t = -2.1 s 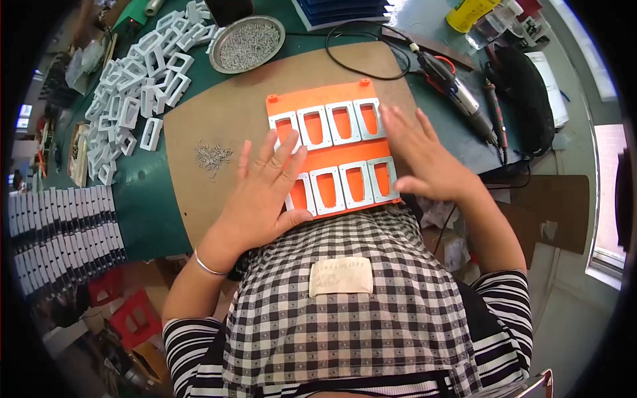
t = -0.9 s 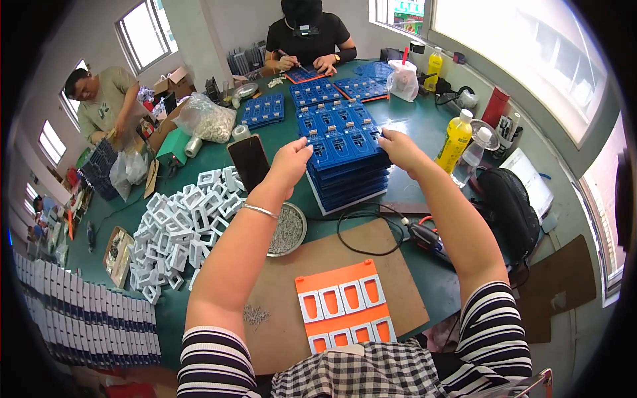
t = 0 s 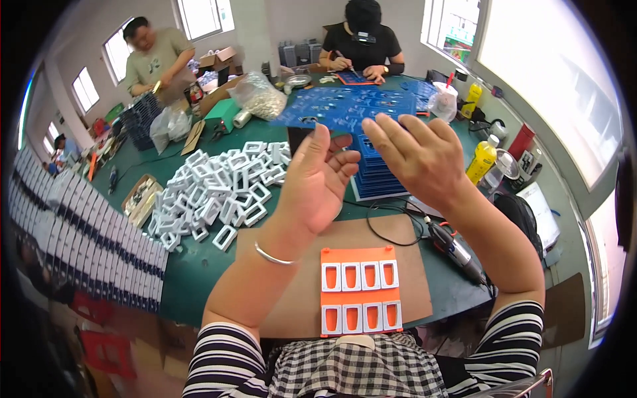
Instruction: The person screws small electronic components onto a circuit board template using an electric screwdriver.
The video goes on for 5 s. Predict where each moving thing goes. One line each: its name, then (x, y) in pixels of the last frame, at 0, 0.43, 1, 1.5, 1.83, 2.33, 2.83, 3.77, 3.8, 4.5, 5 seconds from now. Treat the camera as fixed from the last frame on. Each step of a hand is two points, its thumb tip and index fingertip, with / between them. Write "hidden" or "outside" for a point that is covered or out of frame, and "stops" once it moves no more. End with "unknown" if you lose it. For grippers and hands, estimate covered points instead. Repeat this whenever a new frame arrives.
blue circuit board panel: (343, 107) (316, 150) (367, 209) (363, 282) (362, 292) stops
left hand: (319, 127)/(337, 130) (298, 181)/(303, 178) (322, 223)/(325, 207) (323, 296)/(324, 274) (320, 307)/(321, 285) (317, 310)/(312, 280) (328, 346)/(331, 313) (319, 350)/(325, 318) (319, 350)/(325, 318) (303, 330)/(297, 299) (263, 278)/(264, 275)
right hand: (390, 147)/(374, 122) (387, 213)/(371, 187) (420, 241)/(420, 219) (401, 305)/(406, 287) (397, 314)/(400, 299) (396, 320)/(405, 298) (383, 345)/(382, 309) (387, 342)/(394, 307) (387, 342)/(395, 307) (428, 286)/(440, 260) (448, 250)/(453, 223)

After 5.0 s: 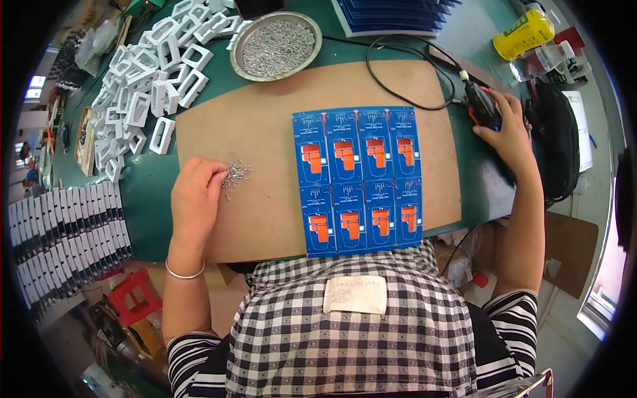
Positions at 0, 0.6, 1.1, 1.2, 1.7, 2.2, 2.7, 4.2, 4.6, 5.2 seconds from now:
electric screwdriver: (495, 121) (567, 159) (582, 148) (575, 160) (517, 176) (529, 192) (513, 235) (483, 254) (499, 229) (475, 240)
left hand: (220, 174)/(220, 169) (275, 195)/(282, 184) (342, 209)/(348, 202) (346, 212)/(348, 204) (355, 216)/(352, 211) (356, 214)/(358, 211) (366, 217)/(366, 208) (375, 229)/(372, 205) (372, 216)/(372, 206) (374, 227)/(372, 207)
right hand: (481, 126)/(491, 91) (599, 141)/(581, 98) (605, 133)/(595, 118) (610, 151)/(596, 129) (562, 163)/(536, 130) (571, 200)/(544, 133) (537, 294)/(495, 156) (416, 291)/(447, 188) (442, 259)/(485, 168) (388, 256)/(432, 143)

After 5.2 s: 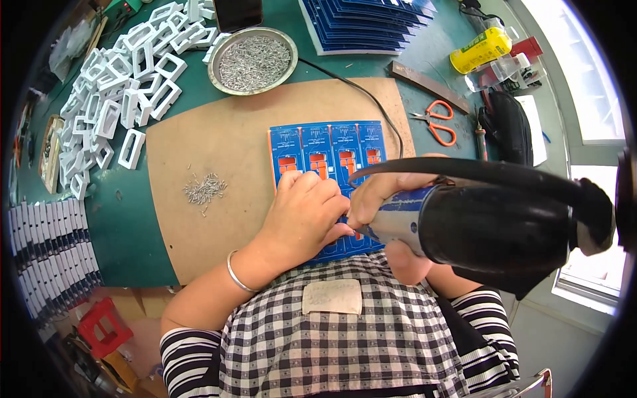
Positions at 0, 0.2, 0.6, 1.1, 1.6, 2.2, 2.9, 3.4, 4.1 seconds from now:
electric screwdriver: (448, 224) (436, 227) (438, 165) (526, 193) (517, 181) (462, 145) (509, 198) (563, 161) (448, 145)
left hand: (346, 232)/(343, 213) (342, 227)/(338, 209) (341, 228)/(333, 209) (397, 41)/(392, 47) (412, 209)/(417, 193) (443, 211)/(427, 149) (420, 252)/(429, 192) (298, 190)/(305, 152) (206, 188)/(204, 185)
right hand: (380, 244)/(407, 147) (363, 264)/(373, 185) (398, 197)/(387, 138) (549, 196)/(507, 152) (526, 180)/(497, 143) (502, 192)/(492, 135) (532, 220)/(502, 132) (597, 172)/(588, 139) (499, 117)/(458, 89)

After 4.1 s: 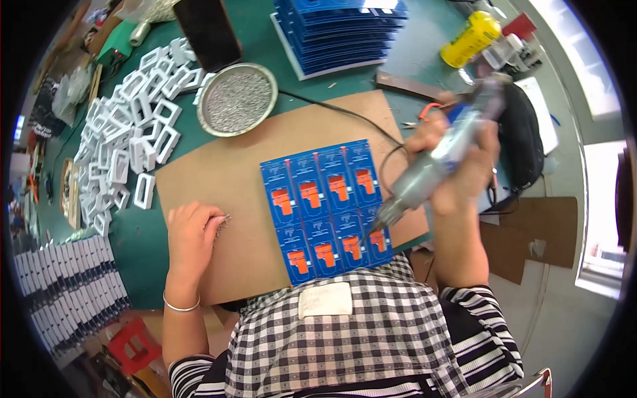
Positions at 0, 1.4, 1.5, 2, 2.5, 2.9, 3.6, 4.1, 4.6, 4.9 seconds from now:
electric screwdriver: (443, 159) (409, 132) (416, 139) (497, 157) (460, 150) (467, 121) (380, 113) (385, 118) (334, 123) (285, 154)
left hand: (218, 220)/(216, 217) (252, 199)/(253, 185) (230, 209)/(229, 193) (269, 258)/(266, 246) (284, 271)/(280, 266) (234, 226)/(230, 217) (251, 215)/(249, 209) (264, 212)/(260, 205) (265, 209)/(260, 201) (267, 207)/(262, 201)
right hand: (495, 121)/(448, 96) (458, 129)/(398, 64) (468, 138)/(412, 72) (503, 147)/(512, 107) (473, 135)/(469, 101) (507, 98)/(480, 76) (414, 71)/(361, 49) (424, 94)/(368, 58) (346, 140)/(309, 58) (250, 236)/(233, 111)

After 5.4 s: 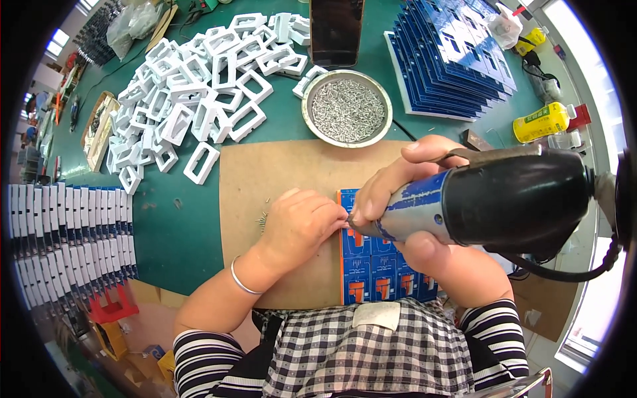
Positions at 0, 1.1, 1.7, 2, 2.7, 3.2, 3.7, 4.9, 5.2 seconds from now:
electric screwdriver: (458, 204) (421, 206) (446, 157) (513, 178) (527, 196) (507, 205) (493, 199) (510, 193) (505, 195)
left hand: (340, 225)/(337, 217) (345, 234)/(331, 221) (259, 193)/(261, 183) (260, 202)/(260, 199) (357, 216)/(366, 207) (360, 216)/(367, 207) (363, 215)/(367, 203) (289, 199)/(291, 182) (269, 203)/(272, 198)
right hand: (382, 265)/(395, 147) (364, 246)/(377, 154) (483, 139)/(434, 100) (549, 192)/(511, 117) (537, 215)/(514, 138) (506, 225)/(493, 139) (462, 227)/(469, 136) (542, 192)/(516, 138) (540, 201)/(511, 140)

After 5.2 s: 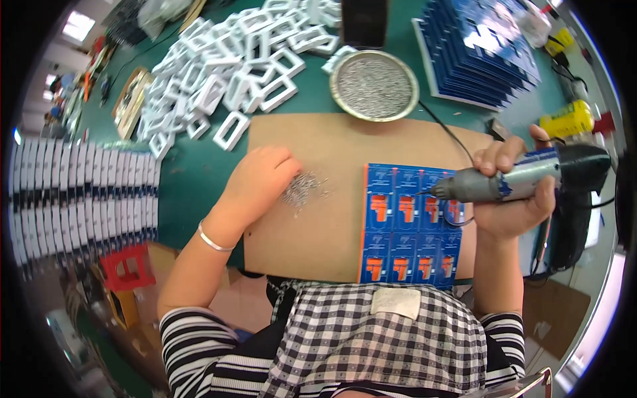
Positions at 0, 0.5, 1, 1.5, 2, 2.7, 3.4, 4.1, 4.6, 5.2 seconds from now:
electric screwdriver: (523, 176) (531, 177) (530, 176) (518, 179) (496, 191) (467, 148) (555, 183) (555, 196) (536, 185) (526, 181)
left hand: (292, 175)/(296, 170) (371, 200)/(376, 194) (381, 199)/(387, 192) (385, 198)/(388, 188) (391, 195)/(391, 188) (304, 166)/(306, 159) (352, 189)/(354, 181) (399, 200)/(404, 192) (405, 197)/(406, 189) (407, 198)/(406, 190)
right hand: (557, 184)/(529, 121) (549, 191)/(517, 124) (544, 191)/(516, 125) (495, 210)/(490, 116) (439, 230)/(463, 130) (439, 175)/(432, 105) (576, 197)/(554, 130) (553, 214)/(538, 140) (506, 213)/(510, 133) (476, 206)/(490, 133)

